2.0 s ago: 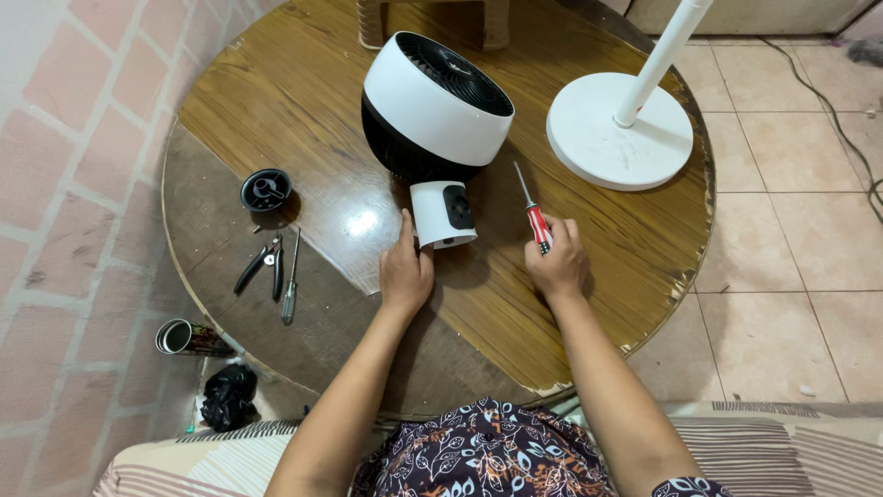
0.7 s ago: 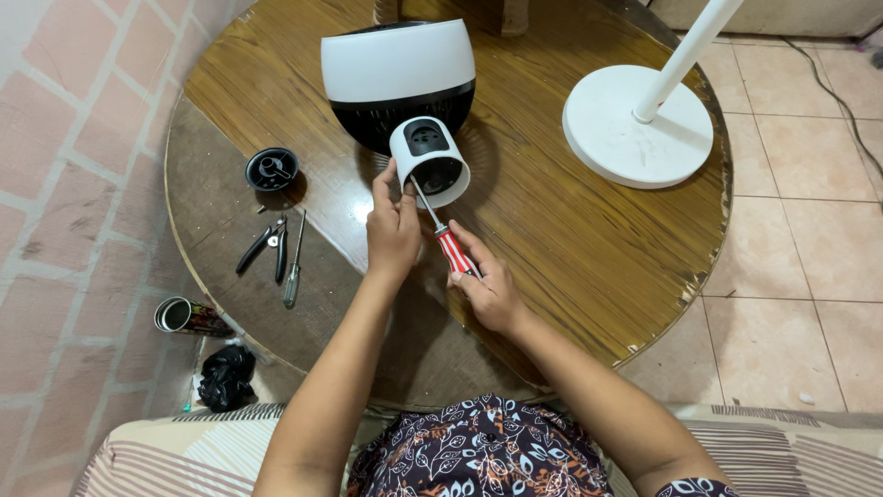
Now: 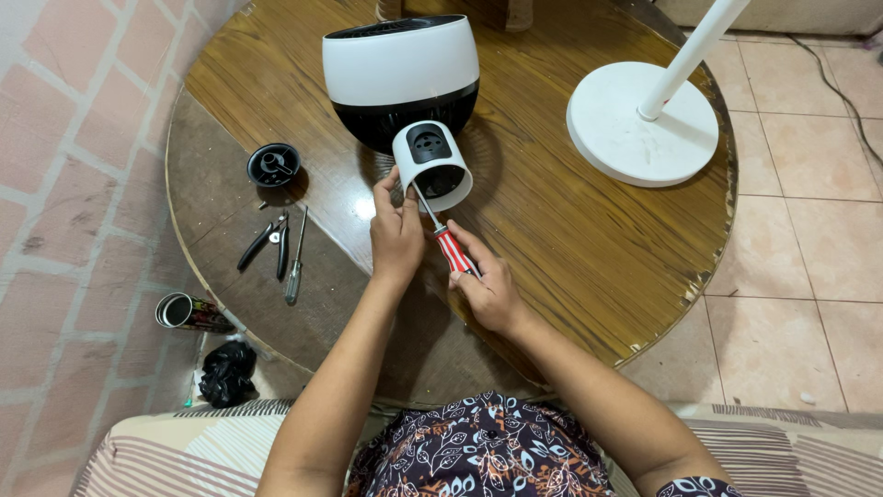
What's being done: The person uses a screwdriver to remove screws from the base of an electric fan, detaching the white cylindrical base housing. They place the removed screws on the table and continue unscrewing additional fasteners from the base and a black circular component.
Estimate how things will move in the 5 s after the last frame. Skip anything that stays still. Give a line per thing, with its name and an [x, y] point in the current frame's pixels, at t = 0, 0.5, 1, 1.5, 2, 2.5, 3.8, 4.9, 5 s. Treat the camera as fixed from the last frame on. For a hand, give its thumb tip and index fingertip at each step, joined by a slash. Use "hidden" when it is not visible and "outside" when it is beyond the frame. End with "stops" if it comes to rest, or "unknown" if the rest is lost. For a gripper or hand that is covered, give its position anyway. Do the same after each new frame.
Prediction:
red and white handled screwdriver: [446, 240] [458, 244] [481, 250] stops
left hand: [413, 189]/[398, 174] [427, 213]/[406, 161] [456, 215]/[443, 172] [447, 221]/[436, 179] stops
right hand: [457, 274]/[453, 222] [480, 265]/[453, 230] [486, 265]/[470, 241] [497, 257]/[474, 244] [485, 261]/[485, 226] [485, 259]/[490, 226] [491, 254]/[472, 243] [494, 255]/[480, 241] [497, 258]/[477, 247]

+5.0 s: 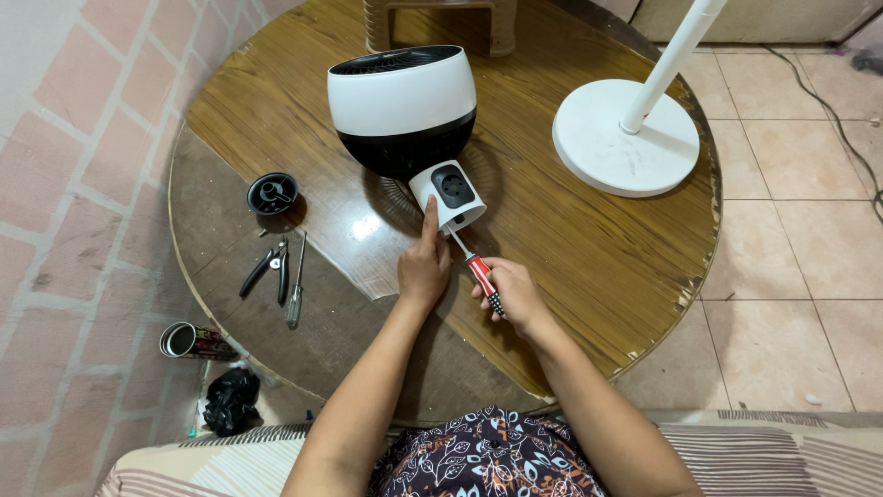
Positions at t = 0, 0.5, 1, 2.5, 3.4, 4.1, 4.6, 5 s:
right hand: [491, 271]/[471, 261] [481, 270]/[478, 257] [483, 278]/[484, 247] [483, 276]/[483, 255] [489, 281]/[487, 253] [489, 279]/[489, 249] [488, 271]/[482, 250] [499, 266]/[478, 257]

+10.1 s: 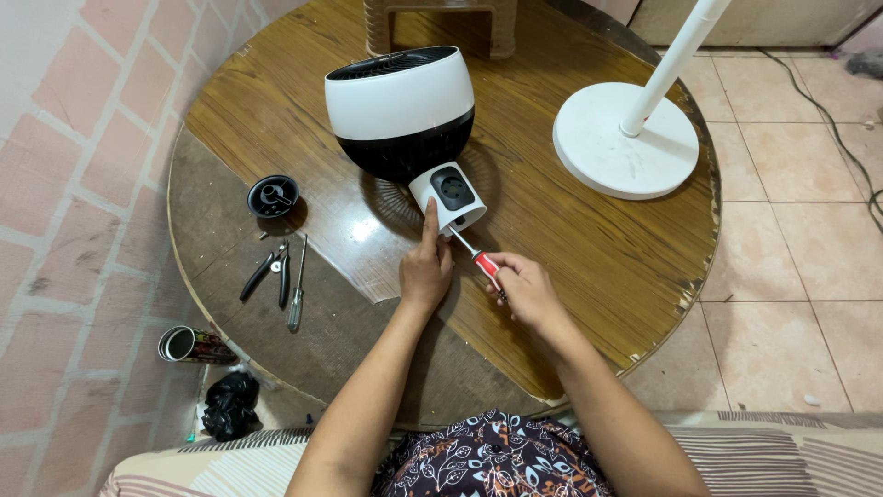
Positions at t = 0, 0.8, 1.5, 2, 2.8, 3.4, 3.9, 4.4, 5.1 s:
black and white fan head: [406, 130] [405, 128] [407, 126] [407, 125] [406, 123] [400, 121] [400, 126] [398, 110] [398, 110]
red and white handled screwdriver: [481, 260] [484, 259] [484, 257] [484, 259] [482, 261] [496, 269] [496, 267] [484, 266] [560, 239]
small metal screw: hidden hidden hidden hidden hidden hidden hidden [423, 233] [483, 239]
left hand: [441, 242]/[427, 201] [442, 242]/[429, 201] [442, 240]/[429, 199] [443, 240]/[430, 200] [441, 238]/[427, 195] [438, 227]/[416, 194] [416, 235]/[399, 211] [422, 233]/[431, 238] [479, 234]/[488, 239]
right hand: [501, 270]/[486, 261] [490, 275]/[481, 248] [488, 279]/[486, 241] [489, 270]/[481, 253] [483, 279]/[485, 255] [502, 289]/[499, 261] [504, 286]/[497, 261] [492, 285]/[483, 258] [575, 258]/[576, 235]

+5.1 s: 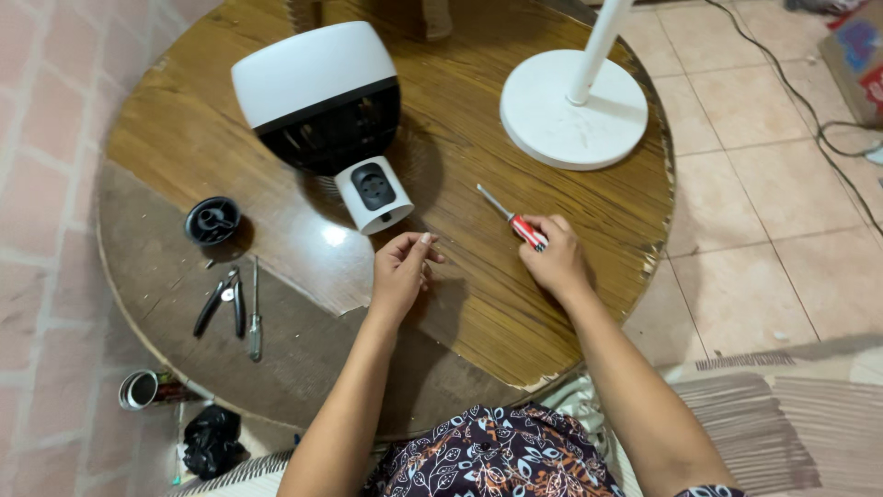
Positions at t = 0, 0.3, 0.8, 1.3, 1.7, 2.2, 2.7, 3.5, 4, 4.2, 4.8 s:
red and white handled screwdriver: [517, 224] [523, 203] [526, 196] [517, 199] [517, 199] [517, 199] [517, 199] [517, 199] [517, 199] [517, 199] [494, 206]
small metal screw: [435, 237] [463, 244] [457, 241] hidden hidden hidden hidden [206, 271] stops
left hand: [425, 235]/[436, 239] [460, 242]/[468, 245] [452, 245]/[461, 241] [310, 272]/[311, 259] [181, 318]/[176, 307] [158, 304]/[154, 300] [168, 275]/[166, 269] [176, 292]/[176, 285] [331, 268]/[316, 254] [359, 251]/[320, 228] [362, 238]/[347, 231]
right hand: [528, 245]/[526, 221] [533, 218]/[541, 200] [532, 213]/[544, 198] [393, 254]/[393, 251] [260, 276]/[262, 275] [243, 278]/[249, 276] [244, 275]/[254, 273] [266, 282]/[272, 280] [405, 273]/[406, 270] [463, 255]/[466, 249] [495, 235]/[499, 206]

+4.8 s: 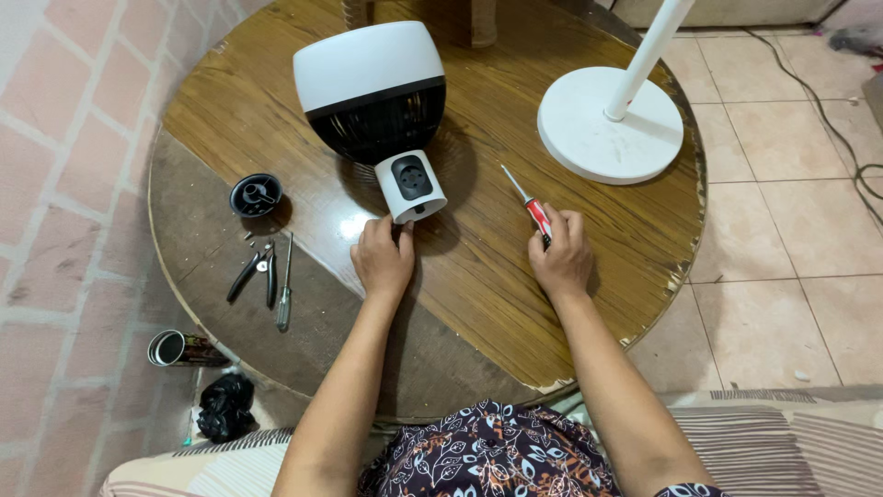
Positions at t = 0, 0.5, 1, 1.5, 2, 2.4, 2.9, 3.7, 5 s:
black and white fan head: [377, 109] [379, 110] [377, 112] [390, 114] [417, 106] [415, 101] [418, 88] [416, 90] [415, 97]
red and white handled screwdriver: [535, 210] [469, 245] [460, 249] [459, 259] [460, 259] [467, 253] [482, 243] [479, 242] [480, 250]
left hand: [409, 225]/[395, 217] [406, 222]/[395, 219] [402, 220]/[392, 226] [389, 217]/[386, 225] [388, 216]/[389, 222] [404, 214]/[386, 195] [423, 193]/[400, 164] [420, 200]/[399, 170] [424, 209]/[424, 199]
right hand: [539, 236]/[547, 208] [471, 263]/[469, 250] [464, 266]/[457, 255] [466, 276]/[458, 270] [468, 274]/[457, 269] [473, 266]/[460, 259] [485, 255]/[474, 229] [484, 254]/[475, 228] [486, 249]/[461, 238]

